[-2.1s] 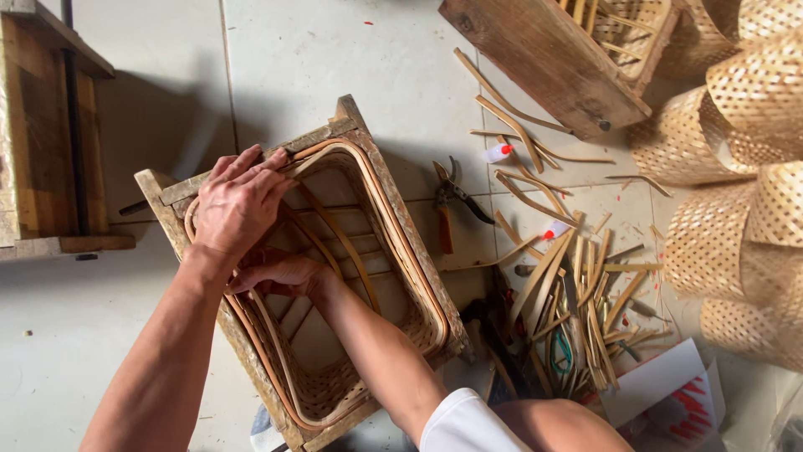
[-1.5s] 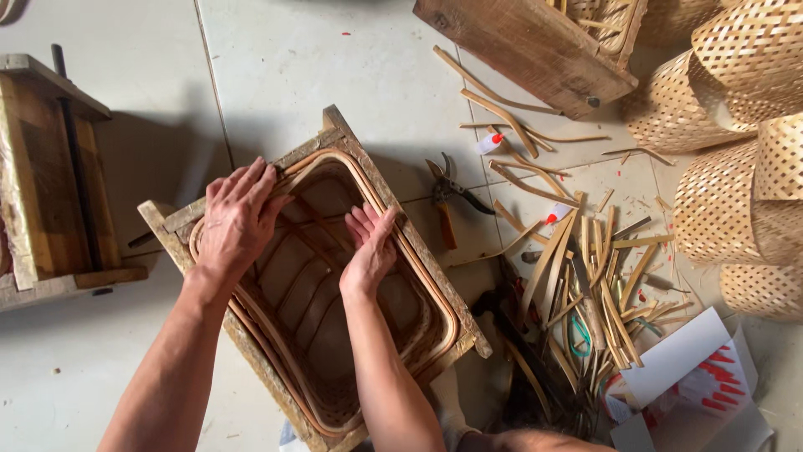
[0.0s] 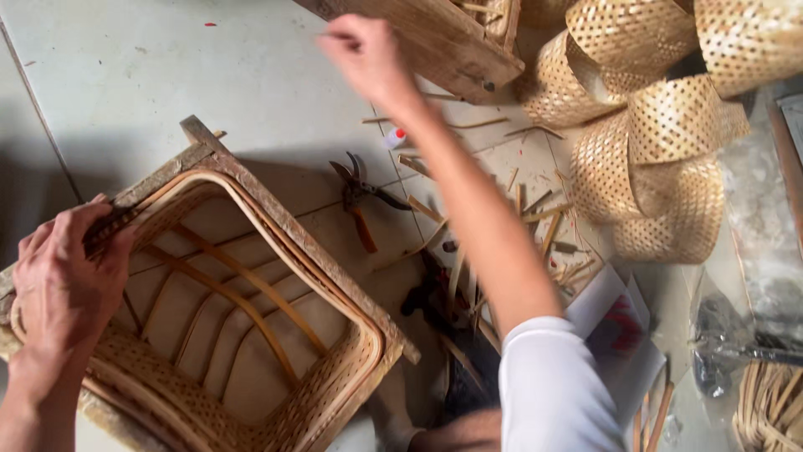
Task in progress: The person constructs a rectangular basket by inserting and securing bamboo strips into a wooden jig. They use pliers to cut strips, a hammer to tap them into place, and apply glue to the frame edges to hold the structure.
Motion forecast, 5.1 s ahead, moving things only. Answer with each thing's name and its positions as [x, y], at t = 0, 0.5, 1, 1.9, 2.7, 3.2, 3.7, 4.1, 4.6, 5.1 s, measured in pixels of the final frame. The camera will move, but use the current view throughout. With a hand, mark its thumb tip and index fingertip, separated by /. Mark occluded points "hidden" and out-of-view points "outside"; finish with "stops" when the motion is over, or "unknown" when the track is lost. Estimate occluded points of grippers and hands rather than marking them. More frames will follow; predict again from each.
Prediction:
wooden jig holding a rectangular woven basket: [213, 308] [205, 296] [202, 341] [213, 359] [215, 341] [201, 349] [216, 345] [230, 334] [229, 296] [251, 319]
long curved bamboo strip: [383, 92] [399, 90] [362, 228] [312, 288] [303, 287] [291, 278] [292, 271] [255, 274] stops
hammer with dark handle: [437, 320] hidden hidden hidden hidden hidden hidden hidden hidden [439, 293]
left hand: [125, 237]/[97, 226] [147, 245]/[106, 207] [135, 240]/[137, 226] [140, 255]/[125, 231] [131, 265]/[153, 220] [236, 281]/[222, 241] [249, 255]/[241, 256] [111, 280]/[44, 286] [148, 310]/[113, 333] [123, 390]/[74, 434]
right hand: [327, 45]/[326, 40] [346, 69]/[347, 52] [243, 86]/[250, 117] [215, 230]/[195, 202] [191, 260]/[187, 239] [338, 320]/[340, 254] [336, 311]/[341, 287] [392, 406]/[391, 390] [413, 316]/[411, 313] [447, 309]/[451, 291]

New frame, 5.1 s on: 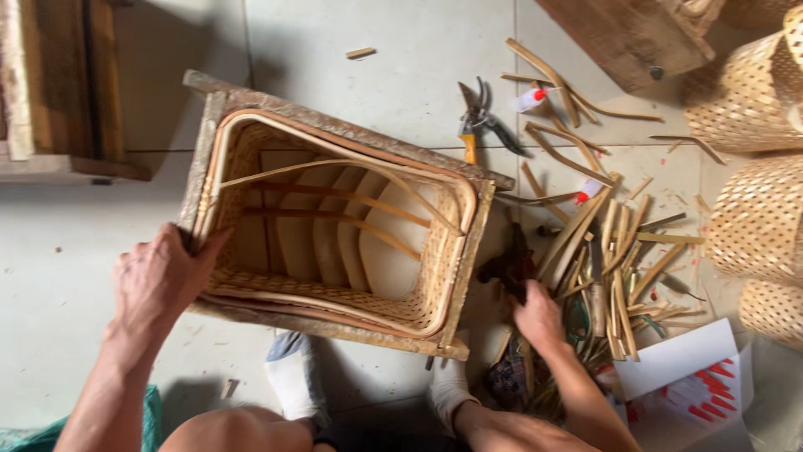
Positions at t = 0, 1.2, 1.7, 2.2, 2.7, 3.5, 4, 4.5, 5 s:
wooden jig holding a rectangular woven basket: [336, 223] [351, 230] [346, 241] [341, 229] [349, 222] [310, 247] [308, 244] [299, 253] [290, 261]
hammer with dark handle: [512, 279] [272, 281] [229, 141] [192, 345] [295, 296] [510, 267] [501, 181] [509, 276] [474, 290]
red-handled pliers: hidden hidden hidden hidden hidden hidden hidden [536, 273] [517, 272]
left hand: [224, 234]/[181, 253] [226, 259]/[187, 262] [216, 223]/[188, 222] [231, 239]/[201, 243] [238, 234]/[196, 221] [328, 362]/[338, 311] [322, 360]/[330, 314] unknown
right hand: [513, 299]/[523, 284] [273, 258]/[254, 289] [227, 151]/[238, 150] [212, 351]/[201, 312] [316, 320]/[308, 287] [508, 284]/[499, 277] [500, 198]/[486, 198] [503, 284]/[502, 273] [512, 283]/[525, 264]

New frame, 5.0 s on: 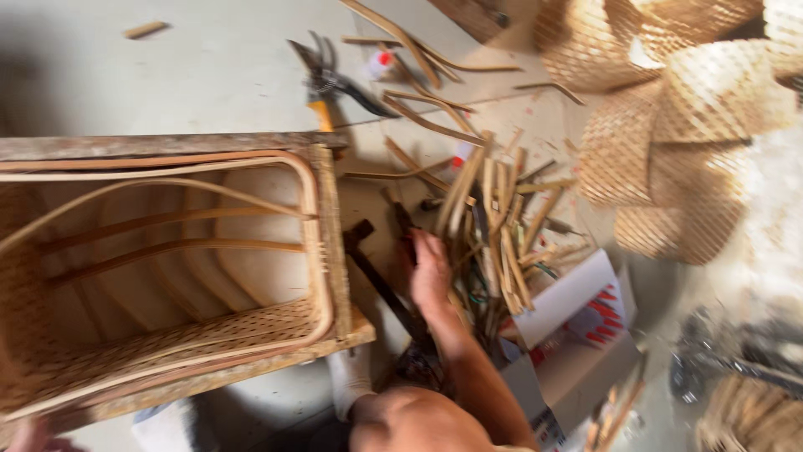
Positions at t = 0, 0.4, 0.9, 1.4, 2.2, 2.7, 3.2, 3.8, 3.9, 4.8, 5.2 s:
wooden jig holding a rectangular woven basket: [151, 276] [180, 253] [179, 258] [176, 251] [190, 229] [170, 259] [170, 259] [139, 286] [140, 287] [144, 298] [144, 301]
red-handled pliers: [406, 239] [429, 222] [186, 336] [27, 405] [157, 267] [400, 234] stops
long curved bamboo strip: [449, 65] [449, 65] [449, 65] [449, 65] [449, 65] [449, 65] [448, 48] outside outside outside [6, 368]
left hand: [50, 403]/[65, 419] [45, 419]/[73, 440] [7, 442]/outside [3, 438]/outside outside unknown
right hand: [406, 250]/[415, 229] [425, 240]/[444, 228] [228, 359]/[211, 340] outside/[23, 412] [128, 357]/[156, 335] [397, 249]/[409, 255] [445, 38]/[447, 27] outside outside outside outside

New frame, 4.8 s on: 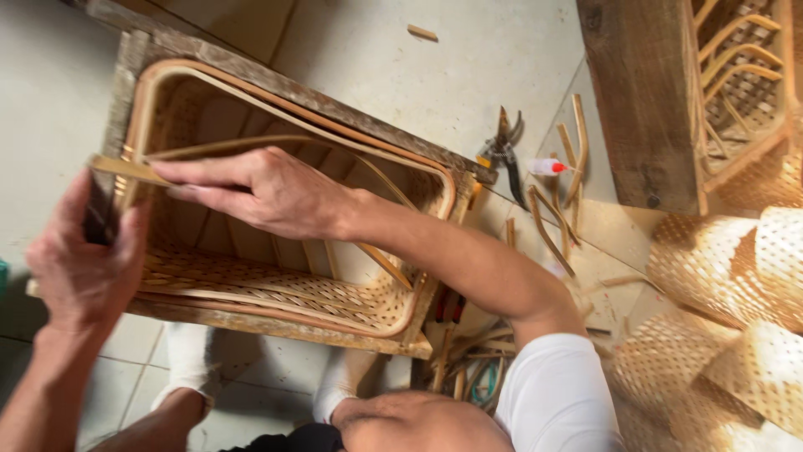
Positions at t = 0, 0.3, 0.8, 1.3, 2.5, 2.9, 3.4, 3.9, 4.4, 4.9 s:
wooden jig holding a rectangular woven basket: [276, 207] [296, 215] [300, 226] [304, 241] [292, 245] [327, 241] [307, 232] [305, 223] [302, 220] [309, 232]
long curved bamboo strip: [270, 201] [303, 215] [301, 215] [350, 220] stops
short bent bamboo strip: [546, 235] [546, 235] [546, 235] [553, 238] [434, 283] [442, 282] [442, 281] [445, 274] [442, 269] [433, 271]
left hand: [141, 210]/[96, 181] [138, 213]/[119, 169] unknown
right hand: [193, 206]/[159, 172] [203, 217]/[178, 194] [236, 220]/[240, 201] [533, 234]/[543, 224] [444, 238]/[456, 211] [450, 231]/[460, 207] [453, 223]/[462, 199] [450, 219]/[457, 196] [445, 219]/[454, 195] [471, 325]/[483, 312]

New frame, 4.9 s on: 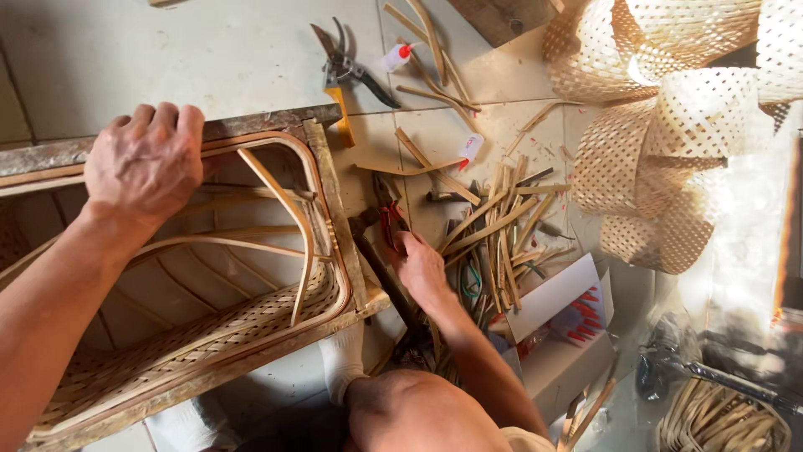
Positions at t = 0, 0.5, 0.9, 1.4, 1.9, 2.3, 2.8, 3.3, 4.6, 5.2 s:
wooden jig holding a rectangular woven basket: [163, 276] [139, 300] [121, 296] [120, 298] [114, 299] [98, 307] [107, 294] [99, 289] [124, 285] [132, 274]
red-handled pliers: [393, 221] [420, 233] [323, 238] [295, 213] [300, 203] [305, 211] [306, 201] [316, 222] [291, 198] [305, 203]
left hand: [189, 130]/[179, 125] [211, 143]/[205, 133] [202, 142]/[195, 125] [206, 145]/[198, 132] [206, 144]/[198, 140] [200, 158]/[208, 117] [206, 145]/[200, 140] [196, 149]/[206, 107] [230, 140]/[222, 129] [222, 145]/[217, 127]
right hand: [396, 241]/[402, 221] [412, 245]/[414, 246] [341, 267]/[312, 263] [303, 233]/[280, 239] [310, 234]/[307, 245] [305, 252]/[287, 249] [308, 244]/[294, 245] [311, 264]/[280, 261] [262, 220]/[240, 215] [294, 236]/[265, 250]

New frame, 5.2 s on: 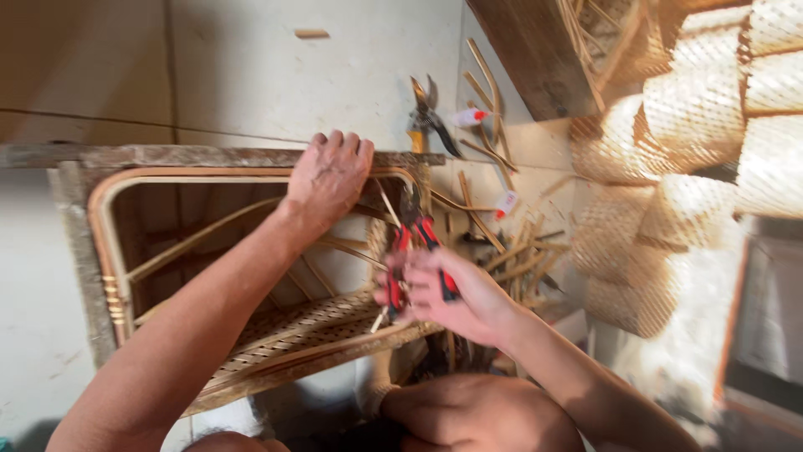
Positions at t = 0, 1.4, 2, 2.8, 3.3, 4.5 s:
wooden jig holding a rectangular woven basket: [257, 264] hidden [266, 250] [266, 258] [267, 266] [281, 258]
red-handled pliers: [413, 232] [441, 257] stops
short bent bamboo strip: [489, 104] [510, 108] [569, 161] [402, 245] [386, 245] [379, 246]
wide bent bamboo strip: [493, 85] [493, 85] [493, 85] [493, 85] [493, 85] [499, 116]
right hand: [428, 261]/[396, 267] [494, 110]/[509, 98] [567, 144]/[553, 117] [384, 209]/[392, 179] [367, 211]/[372, 179] [507, 121]/[509, 115]

